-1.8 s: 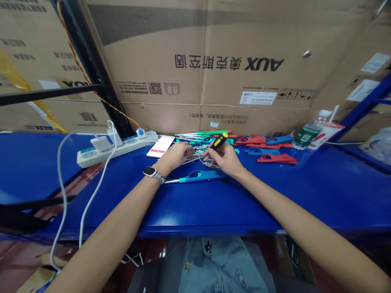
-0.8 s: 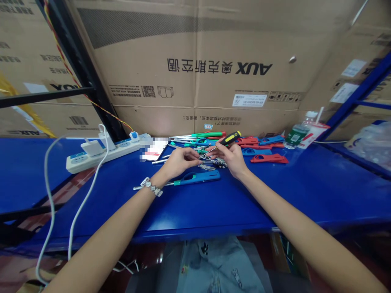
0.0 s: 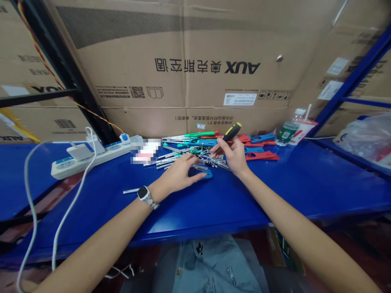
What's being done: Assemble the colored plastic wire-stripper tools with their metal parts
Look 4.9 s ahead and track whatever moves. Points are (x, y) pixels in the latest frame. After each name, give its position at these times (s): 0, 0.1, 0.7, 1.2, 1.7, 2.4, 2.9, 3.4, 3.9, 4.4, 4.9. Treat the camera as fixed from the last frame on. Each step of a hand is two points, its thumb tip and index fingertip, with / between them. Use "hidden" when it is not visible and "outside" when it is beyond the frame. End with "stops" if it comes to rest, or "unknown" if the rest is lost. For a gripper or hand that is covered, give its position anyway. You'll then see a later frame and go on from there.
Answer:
black and yellow screwdriver: (228, 136) (229, 138) (221, 144) (215, 147) (220, 148) (232, 146) (230, 147) (225, 149) (222, 149) (223, 146) (218, 146)
left hand: (207, 175)/(203, 166) (212, 180)/(207, 170) (210, 182)/(203, 171) (209, 181)/(203, 171) (209, 181)/(203, 171) (208, 171)/(203, 169) (202, 169)/(201, 172) (201, 169)/(200, 172) (204, 169)/(202, 173) (207, 178)/(203, 174) (207, 178)/(204, 173)
right hand: (217, 137)/(219, 141) (219, 138)/(221, 143) (210, 148)/(215, 151) (205, 152)/(208, 153) (208, 153)/(211, 154) (219, 147)/(223, 150) (217, 148)/(219, 152) (212, 150)/(214, 154) (209, 152)/(214, 154) (211, 150)/(217, 151) (207, 152)/(212, 152)

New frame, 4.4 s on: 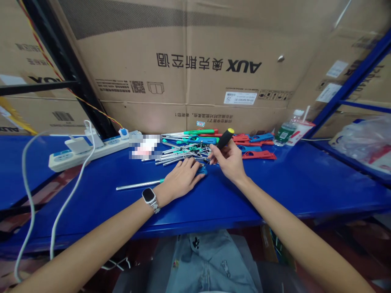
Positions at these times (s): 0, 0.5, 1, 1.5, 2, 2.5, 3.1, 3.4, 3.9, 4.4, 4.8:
black and yellow screwdriver: (222, 143) (217, 143) (216, 143) (213, 142) (209, 140) (208, 142) (210, 141) (208, 144) (207, 143) (206, 144) (209, 141)
right hand: (210, 146)/(215, 147) (206, 149)/(211, 149) (205, 148)/(209, 147) (199, 151)/(206, 148) (200, 143)/(199, 144) (195, 147)/(202, 144) (199, 146)/(202, 142) (194, 150)/(203, 148) (197, 151)/(207, 150) (198, 152)/(206, 151) (206, 147)/(202, 149)

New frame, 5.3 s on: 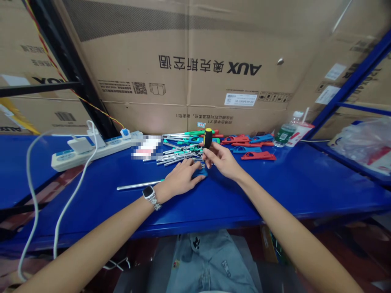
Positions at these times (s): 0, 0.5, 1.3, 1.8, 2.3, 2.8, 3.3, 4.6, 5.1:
blue plastic tool with metal tube: (195, 174) (195, 174) (194, 175) (195, 175) (195, 175) (189, 175) (189, 175) (191, 172) (187, 170)
left hand: (204, 176)/(202, 170) (204, 177)/(202, 170) (205, 177)/(203, 171) (205, 177)/(203, 171) (205, 177)/(202, 171) (223, 142)/(213, 135) (226, 137)/(226, 136) (211, 132)/(218, 134) (192, 176)/(192, 170)
right hand: (202, 151)/(202, 149) (203, 150)/(202, 149) (198, 152)/(210, 150) (198, 153)/(210, 152) (201, 152)/(207, 153) (198, 151)/(210, 152) (204, 153)/(208, 158) (198, 153)/(203, 154) (193, 152)/(205, 153)

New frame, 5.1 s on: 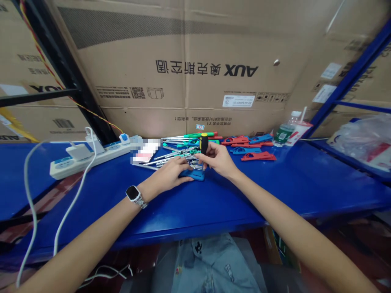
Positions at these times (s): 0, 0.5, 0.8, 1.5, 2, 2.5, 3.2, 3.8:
black and yellow screwdriver: (204, 146) (220, 157) (209, 174) (212, 173) stops
blue plastic tool with metal tube: (188, 173) (188, 177) (185, 162) (198, 134) (199, 141) stops
red plastic shell half: (258, 155) (258, 155) (258, 155) (258, 155) (258, 155) (258, 155) (254, 152) (251, 151)
left hand: (193, 180)/(193, 173) (190, 182)/(190, 174) (180, 168)/(183, 159) (198, 137)/(197, 132) (190, 139)/(194, 140) (191, 138)/(192, 136) (246, 156)/(245, 152) (243, 152)/(242, 153)
right hand: (194, 156)/(205, 156) (212, 159)/(222, 165) (208, 180)/(217, 179) (210, 136)/(205, 133) (210, 140)/(206, 135) (211, 141)/(209, 134) (260, 161)/(252, 151) (253, 158)/(246, 152)

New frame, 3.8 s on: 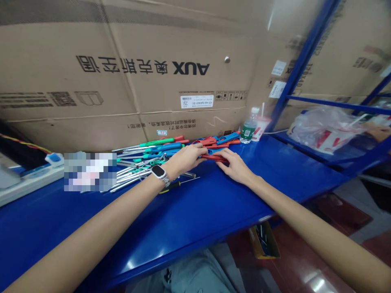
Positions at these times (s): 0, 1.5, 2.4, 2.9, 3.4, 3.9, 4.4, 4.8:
black and yellow screwdriver: (177, 184) (177, 184) (177, 184) (177, 184) (175, 186) (195, 173) (196, 178) (189, 180)
red plastic shell half: (214, 159) (141, 192) (149, 196) (147, 205) stops
red plastic shell half: (213, 156) (147, 171) (164, 159) (164, 162) stops
left hand: (205, 157)/(205, 159) (140, 178)/(141, 166) (137, 203)/(144, 192) (134, 170)/(139, 168) (134, 164)/(140, 162) (143, 165)/(147, 163) (146, 168)/(150, 166) (140, 165)/(144, 163)
right hand: (217, 162)/(210, 157) (159, 164)/(158, 157) (165, 161)/(168, 164) (156, 187)/(156, 182) (162, 196)/(165, 190) (188, 163)/(191, 159) (187, 163)/(188, 161) (176, 163)/(178, 156)

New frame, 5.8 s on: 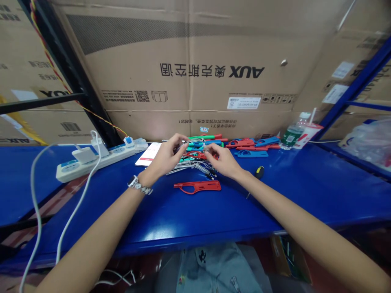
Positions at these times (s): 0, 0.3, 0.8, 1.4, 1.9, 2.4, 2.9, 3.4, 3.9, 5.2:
metal tube with wired parts: (183, 146) (190, 167) (181, 179) (181, 178) (193, 180) (189, 179) (190, 180) (191, 179) (194, 178) (194, 177)
left hand: (188, 144)/(189, 142) (195, 166)/(191, 173) (186, 174)/(181, 181) (192, 186)/(184, 181) (197, 196)/(192, 196) (197, 188)/(198, 182) (193, 180)/(195, 184) (194, 181)/(195, 179) (195, 185)/(198, 183) (191, 181)/(196, 183)
right hand: (205, 153)/(203, 153) (220, 170)/(214, 171) (209, 178)/(204, 171) (200, 183)/(201, 183) (202, 182)/(203, 184) (198, 188)/(199, 189) (201, 189)/(197, 185) (201, 187)/(200, 188) (202, 188)/(199, 188) (202, 190)/(197, 183)

